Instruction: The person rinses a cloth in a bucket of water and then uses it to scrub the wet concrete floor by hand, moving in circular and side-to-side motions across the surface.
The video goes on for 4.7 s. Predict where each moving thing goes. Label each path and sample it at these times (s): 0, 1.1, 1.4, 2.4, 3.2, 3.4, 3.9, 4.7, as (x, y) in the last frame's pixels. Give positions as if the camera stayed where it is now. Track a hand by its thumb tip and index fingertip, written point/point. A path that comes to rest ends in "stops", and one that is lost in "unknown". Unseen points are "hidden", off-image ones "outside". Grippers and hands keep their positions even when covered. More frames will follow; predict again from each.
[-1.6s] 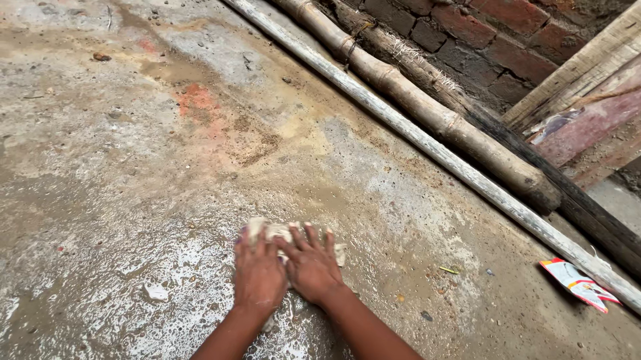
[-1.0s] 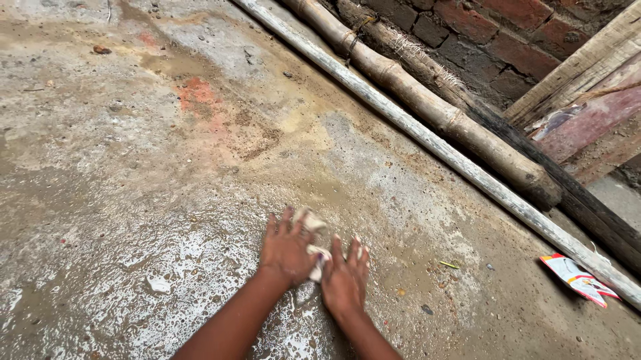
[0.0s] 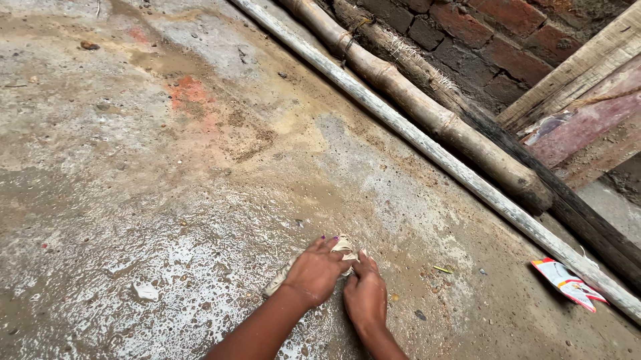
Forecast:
off-white wet cloth: (335, 257) (315, 253) (317, 252) (263, 259) (101, 287) (149, 272) (245, 270) (140, 289)
left hand: (335, 266)/(351, 263) (298, 261)/(316, 243) (302, 264)/(320, 247) (252, 260)/(263, 241) (129, 293)/(50, 287) (153, 283)/(146, 260) (229, 287)/(242, 266) (149, 296)/(127, 262)
right hand: (360, 281)/(354, 257) (334, 257)/(322, 240) (318, 261)/(326, 238) (264, 279)/(275, 248) (128, 343)/(132, 293) (160, 316)/(155, 278) (237, 299)/(251, 270) (154, 334)/(146, 299)

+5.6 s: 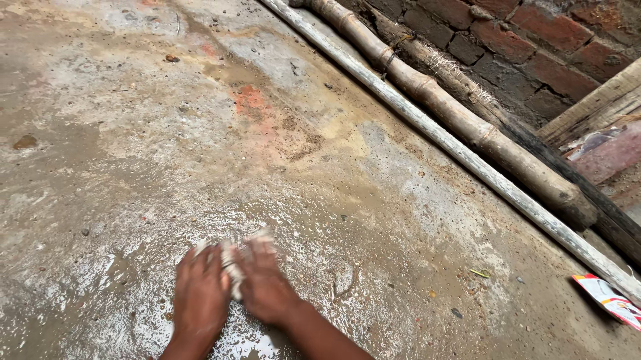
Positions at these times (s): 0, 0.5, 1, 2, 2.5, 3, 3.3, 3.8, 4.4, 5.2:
off-white wet cloth: (231, 262) (258, 250) (320, 233) (324, 230) (253, 239) (264, 242) (332, 254) (254, 254) (243, 242) (301, 235)
left hand: (226, 276)/(217, 249) (252, 257)/(242, 225) (315, 251)/(316, 220) (310, 235)/(321, 216) (249, 245)/(248, 238) (261, 251)/(266, 217) (328, 271)/(340, 249) (243, 262)/(239, 228) (249, 253)/(231, 220) (279, 241)/(291, 222)
right hand: (242, 284)/(241, 246) (263, 263)/(261, 236) (316, 245)/(335, 221) (337, 243)/(331, 212) (250, 272)/(250, 231) (282, 262)/(270, 231) (338, 283)/(339, 252) (248, 278)/(259, 243) (275, 253)/(252, 230) (316, 244)/(317, 221)

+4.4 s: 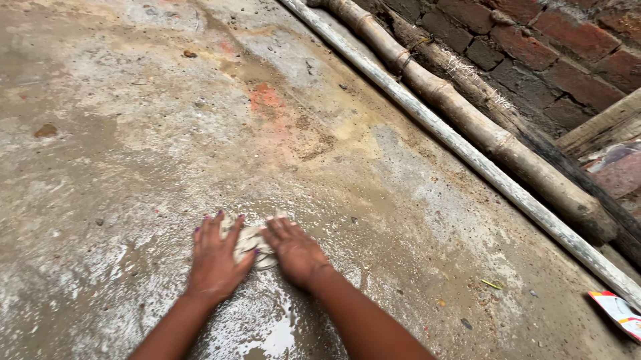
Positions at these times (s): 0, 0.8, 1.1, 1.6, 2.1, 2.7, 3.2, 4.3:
off-white wet cloth: (252, 239) (310, 235) (224, 244) (211, 243) (352, 250) (256, 225) (172, 283) (332, 250)
left hand: (258, 251)/(241, 217) (287, 240)/(300, 221) (198, 253)/(214, 232) (190, 252)/(197, 233) (340, 262)/(351, 259) (232, 220)/(240, 220) (142, 290)/(156, 270) (293, 246)/(305, 239)
right hand: (284, 252)/(262, 228) (325, 244)/(327, 221) (257, 258)/(234, 237) (242, 256)/(227, 246) (370, 250)/(368, 245) (280, 235)/(271, 228) (191, 326)/(180, 319) (348, 260)/(349, 243)

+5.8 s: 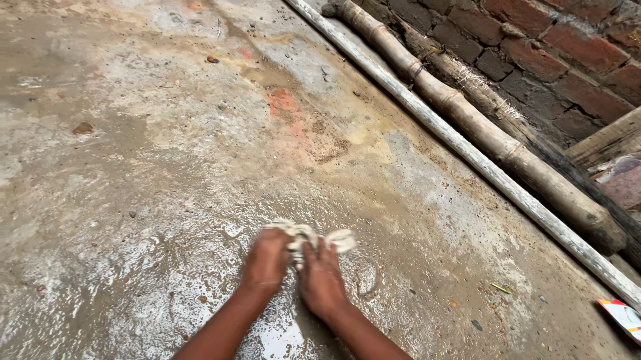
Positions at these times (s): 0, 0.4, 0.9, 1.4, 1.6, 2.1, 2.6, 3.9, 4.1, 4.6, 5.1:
off-white wet cloth: (302, 242) (216, 244) (312, 240) (313, 245) (259, 238) (279, 216) (351, 223) (340, 279) (320, 283) (192, 284) (341, 265)
left hand: (284, 249)/(292, 245) (207, 260)/(195, 233) (299, 244)/(313, 231) (299, 250)/(306, 234) (243, 239)/(252, 226) (284, 229)/(270, 205) (340, 234)/(347, 229) (334, 311)/(340, 294) (308, 308)/(310, 295) (171, 273)/(177, 257) (320, 277)/(329, 261)
right hand: (304, 268)/(305, 243) (232, 270)/(223, 249) (338, 244)/(334, 241) (316, 265)/(316, 244) (257, 267)/(259, 241) (301, 226)/(288, 216) (371, 233)/(363, 220) (371, 303)/(349, 268) (346, 313)/(321, 280) (227, 318)/(200, 300) (364, 265)/(356, 257)

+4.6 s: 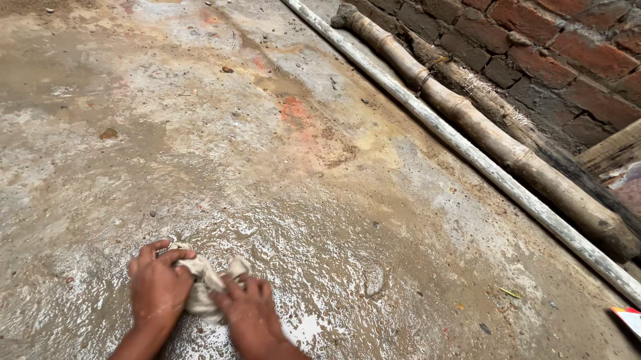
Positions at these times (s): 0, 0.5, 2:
off-white wet cloth: (204, 282) (345, 266) (363, 241)
left hand: (185, 272)/(191, 257) (324, 277)/(333, 262) (340, 265)/(363, 246)
right hand: (237, 314)/(212, 297) (366, 266)/(358, 259) (379, 251)/(375, 238)

